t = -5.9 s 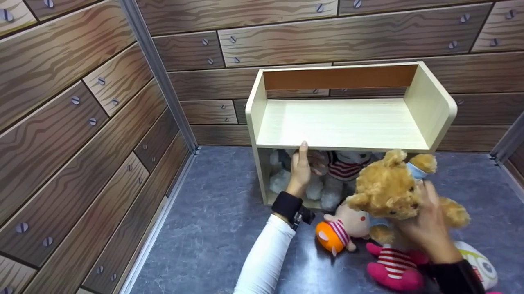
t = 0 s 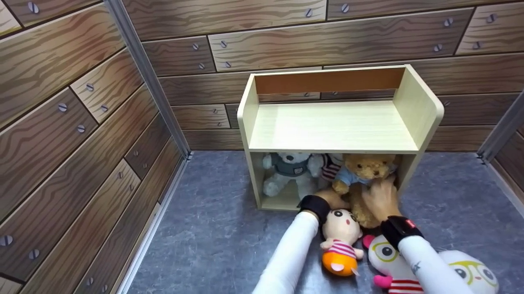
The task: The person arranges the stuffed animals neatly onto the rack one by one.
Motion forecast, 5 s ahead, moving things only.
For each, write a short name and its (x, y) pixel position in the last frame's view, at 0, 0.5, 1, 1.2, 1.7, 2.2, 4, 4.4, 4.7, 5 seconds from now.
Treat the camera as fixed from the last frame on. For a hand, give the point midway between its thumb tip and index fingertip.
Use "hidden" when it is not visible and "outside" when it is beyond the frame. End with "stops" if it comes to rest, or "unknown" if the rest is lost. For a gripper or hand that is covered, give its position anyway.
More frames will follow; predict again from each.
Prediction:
right hand: (374, 187) (372, 190) (369, 190) (369, 189) (365, 192) (366, 174) (367, 174) (367, 171) (370, 173) (372, 181)

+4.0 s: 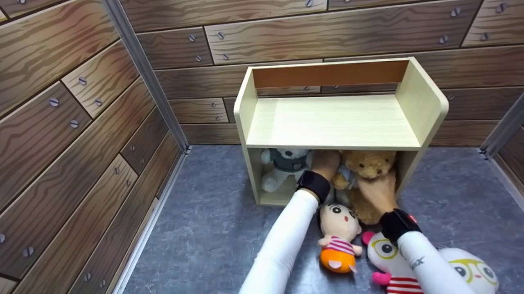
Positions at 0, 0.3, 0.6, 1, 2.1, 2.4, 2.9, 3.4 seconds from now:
right hand: (367, 170) (367, 168) (370, 169) (372, 178) (373, 182) (372, 179) (371, 174) (366, 170)

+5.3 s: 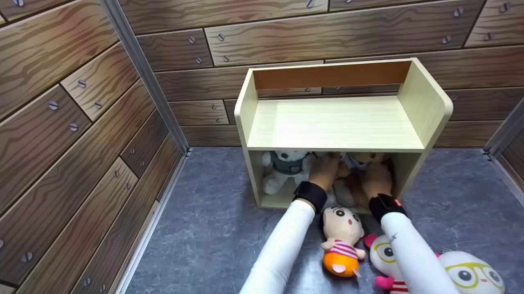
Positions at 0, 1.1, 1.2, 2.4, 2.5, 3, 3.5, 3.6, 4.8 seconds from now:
white teddy bear in striped sweater: (337, 176) (333, 175) (326, 174) stops
left hand: (344, 159) (328, 159) (315, 156) unknown
right hand: (369, 175) (365, 174) (364, 174) (363, 174) (363, 172) (366, 167) (371, 163) (372, 164) (363, 186)

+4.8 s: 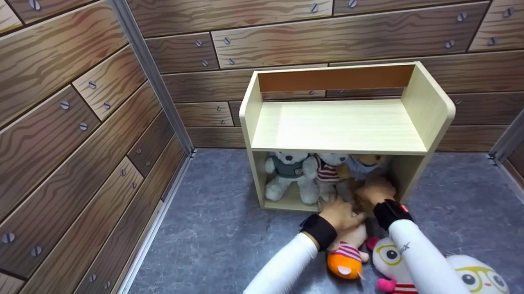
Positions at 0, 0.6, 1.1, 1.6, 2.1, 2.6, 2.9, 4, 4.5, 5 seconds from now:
cartoon boy doll with orange shorts: (347, 244) (347, 244) (347, 244) (346, 244) (345, 244) (345, 240) (345, 240) (332, 182) (304, 113) (291, 93)
left hand: (364, 211) (361, 209) (357, 210) (349, 217) (344, 235) (340, 232) (342, 233) (329, 180) (303, 118) (288, 102)

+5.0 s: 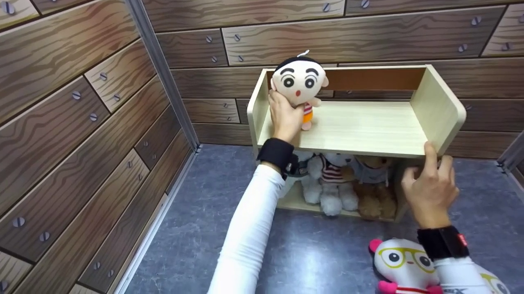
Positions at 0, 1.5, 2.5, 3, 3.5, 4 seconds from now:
cartoon boy doll with orange shorts: (299, 92) (291, 84) stops

